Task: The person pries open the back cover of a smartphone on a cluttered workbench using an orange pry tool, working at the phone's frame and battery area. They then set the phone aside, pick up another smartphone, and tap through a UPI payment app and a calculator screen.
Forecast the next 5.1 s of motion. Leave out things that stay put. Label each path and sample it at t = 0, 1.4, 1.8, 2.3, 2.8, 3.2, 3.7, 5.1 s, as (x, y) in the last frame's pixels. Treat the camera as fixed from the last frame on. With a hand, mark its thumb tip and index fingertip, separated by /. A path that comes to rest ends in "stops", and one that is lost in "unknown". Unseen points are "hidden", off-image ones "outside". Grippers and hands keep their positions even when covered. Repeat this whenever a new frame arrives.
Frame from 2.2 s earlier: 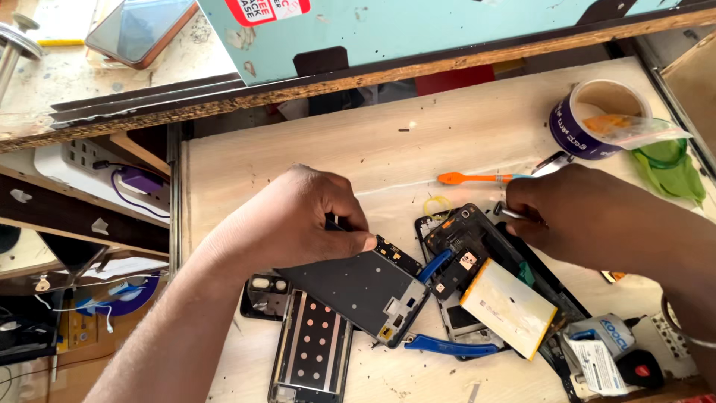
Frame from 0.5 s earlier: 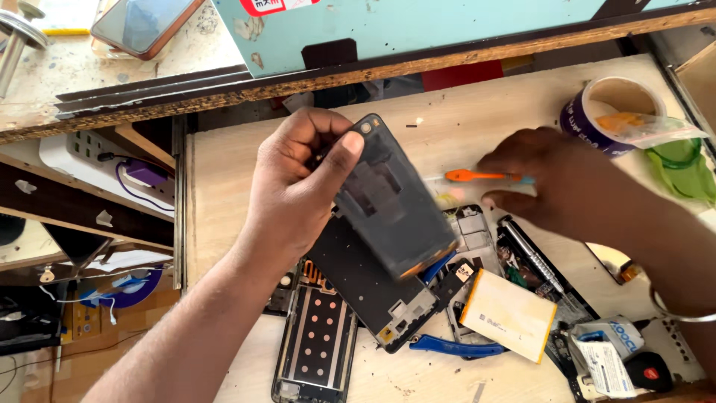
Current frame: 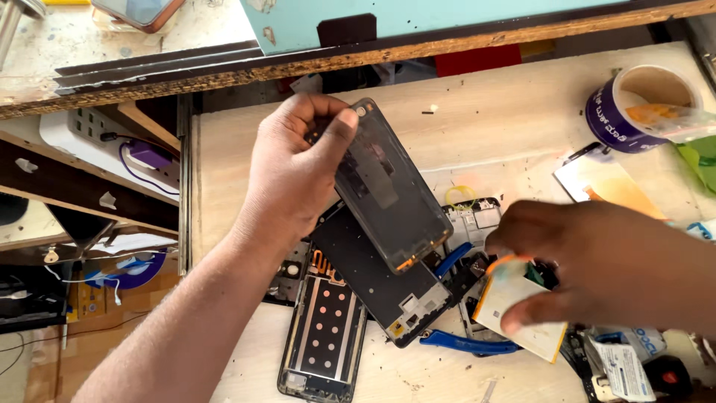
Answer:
black phone frame: (386, 187) (462, 286) (471, 288) (457, 288) (429, 264) (424, 252) (403, 201) (467, 146)
orange toothbrush: (509, 264) (521, 172) (522, 195) (524, 196) (534, 237) (534, 244) (503, 259) (527, 159)
left hand: (355, 114)/(354, 119) (461, 242)/(447, 203) (463, 250)/(459, 211) (455, 250)/(463, 203) (427, 216)/(437, 159) (423, 207)/(433, 153) (385, 153)/(370, 107) (432, 167)/(436, 160)
right hand: (502, 307)/(486, 243) (518, 175)/(518, 156) (484, 210)/(477, 186) (501, 209)/(492, 192) (505, 248)/(484, 235) (518, 269)/(489, 252) (511, 271)/(490, 245) (522, 172)/(519, 148)

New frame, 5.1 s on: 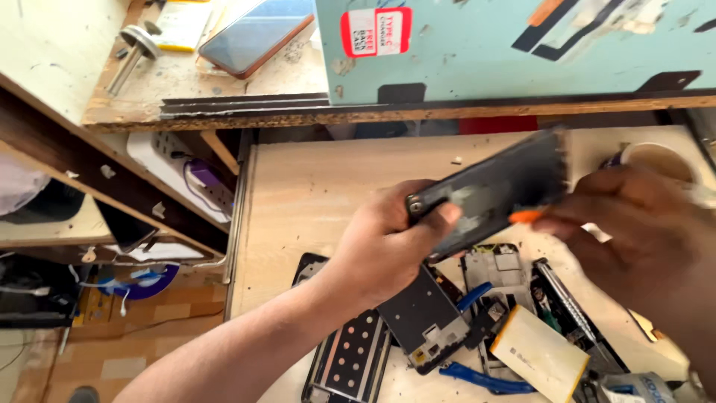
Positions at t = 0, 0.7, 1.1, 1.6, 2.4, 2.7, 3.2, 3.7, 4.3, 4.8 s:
black phone frame: (490, 195) (500, 198) (506, 212) (475, 202) (484, 313) (473, 303) (484, 302) (492, 326) (465, 370) (467, 347)
orange toothbrush: (543, 213) (520, 226) (562, 254) (560, 194) (550, 241) (557, 241) (555, 232) (545, 244) (540, 277) (568, 247)
left hand: (458, 210)/(460, 205) (461, 218)/(461, 217) (465, 224)/(463, 225) (443, 217)/(443, 216) (494, 282)/(501, 276) (464, 273)/(466, 241) (473, 272)/(485, 240) (487, 286)/(503, 248) (470, 345)/(479, 332) (473, 335)/(494, 319)
right hand: (538, 223)/(536, 202) (512, 253)/(509, 241) (500, 276)/(484, 266) (572, 217)/(570, 208) (518, 252)/(520, 221) (536, 246)/(544, 231) (515, 233)/(527, 222) (514, 237)/(523, 227) (522, 319)/(519, 296) (520, 286)/(522, 270)

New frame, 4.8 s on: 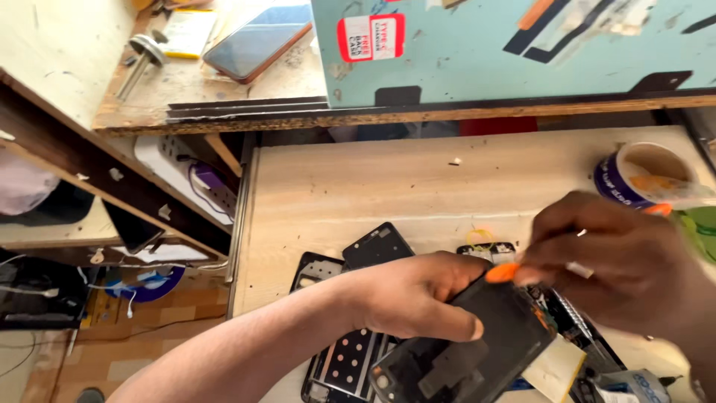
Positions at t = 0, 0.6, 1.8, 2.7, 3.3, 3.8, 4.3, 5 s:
black phone frame: (465, 345) (483, 317) (459, 278) (423, 201) (498, 318) (477, 312) (488, 328) (463, 292)
orange toothbrush: (565, 246) (553, 241) (539, 231) (513, 297) (632, 225) (549, 230) (541, 247) (541, 240)
left hand: (471, 333)/(493, 318) (483, 291)/(500, 264) (461, 252)/(446, 227) (409, 185)/(399, 165) (455, 237)/(476, 240) (462, 277)/(458, 246) (470, 290)/(465, 258) (449, 264)/(446, 213)
right hand: (518, 285)/(520, 269) (512, 245)/(519, 233) (529, 233)/(541, 235) (534, 293)/(533, 286) (545, 251)/(540, 239) (543, 240)/(558, 228) (496, 248)/(497, 237) (508, 233)/(519, 233)

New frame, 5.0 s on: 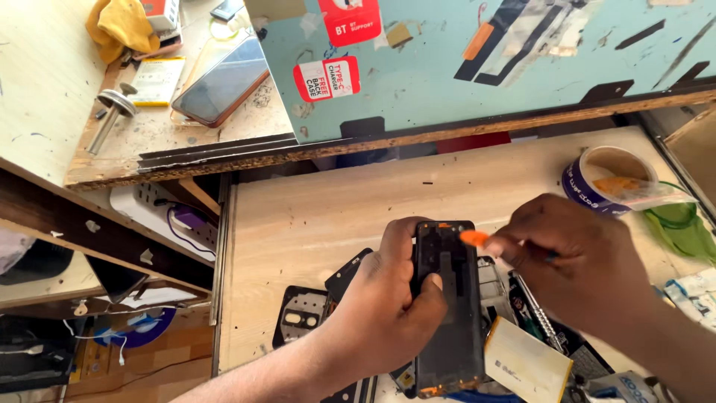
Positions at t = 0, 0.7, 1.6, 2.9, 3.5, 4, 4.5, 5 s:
black phone frame: (449, 309) (433, 289) (404, 235) (436, 227) (438, 218) (436, 217) (435, 218) (458, 245)
orange toothbrush: (520, 247) (489, 272) (509, 315) (491, 240) (503, 227) (506, 252) (529, 205) (579, 179)
left hand: (432, 282)/(425, 231) (422, 261)/(417, 217) (379, 219)/(361, 179) (415, 243)/(424, 213) (418, 236)/(424, 201) (414, 230)/(424, 198) (417, 236)/(426, 206) (424, 246)/(445, 215)
right hand: (489, 243)/(500, 242) (495, 275)/(501, 268) (500, 333)/(503, 330) (501, 255)/(492, 242) (514, 232)/(521, 227) (505, 252)/(502, 245) (526, 220)/(526, 219) (583, 189)/(597, 176)

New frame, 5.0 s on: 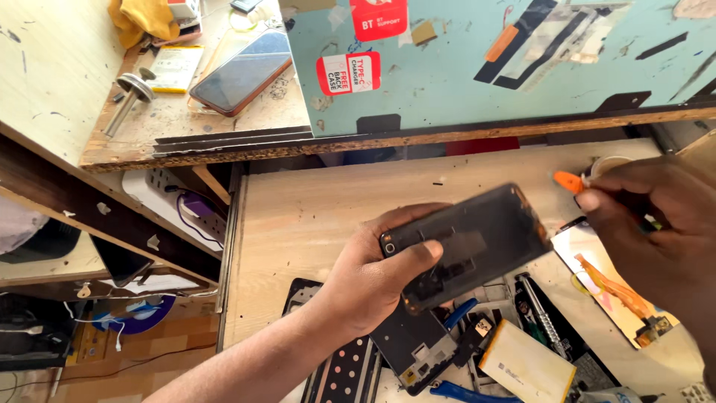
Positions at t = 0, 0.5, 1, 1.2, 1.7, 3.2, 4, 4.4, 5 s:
black phone frame: (465, 247) (467, 268) (481, 288) (478, 275) (493, 313) (487, 302) (460, 260) (485, 264) (491, 343)
orange toothbrush: (588, 188) (555, 224) (566, 252) (555, 227) (544, 264) (549, 253) (561, 201) (575, 206) (538, 265)
left hand: (433, 246)/(453, 216) (436, 267)/(461, 235) (448, 285)/(470, 251) (450, 276)/(474, 243) (464, 310)/(489, 279) (453, 316)/(475, 263) (424, 276)/(449, 226) (460, 286)/(466, 231) (469, 285)/(477, 265)
right hand: (592, 199)/(607, 186) (532, 239)/(526, 221) (525, 265)/(517, 251) (536, 232)/(533, 216) (503, 284)/(489, 264) (495, 277)/(493, 256) (561, 218)/(553, 201) (541, 223)/(540, 228) (503, 280)/(506, 263)

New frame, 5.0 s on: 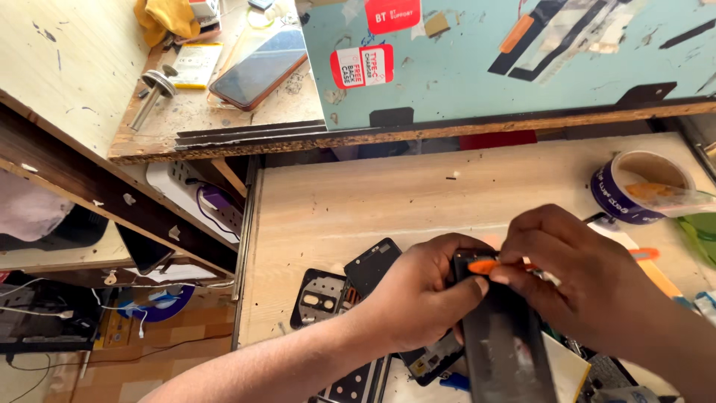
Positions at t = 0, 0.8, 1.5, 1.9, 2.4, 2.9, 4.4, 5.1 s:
black phone frame: (502, 338) (506, 330) (507, 338) (506, 353) (490, 337) (493, 342) (521, 289) (514, 290)
orange toothbrush: (554, 262) (565, 237) (560, 248) (536, 257) (552, 251) (544, 253) (574, 243) (573, 244)
left hand: (481, 280)/(490, 261) (482, 282)/(495, 258) (480, 286)/(496, 265) (476, 292)/(483, 285) (479, 289)/(484, 252) (471, 288)/(479, 266) (478, 291)/(497, 264) (471, 283)/(486, 253)
right hand: (517, 277)/(520, 259) (518, 250)/(514, 236) (503, 261)/(508, 244) (492, 275)/(496, 260) (495, 266)/(499, 255) (496, 264)/(502, 250) (511, 267)/(508, 249) (518, 263)/(513, 243)

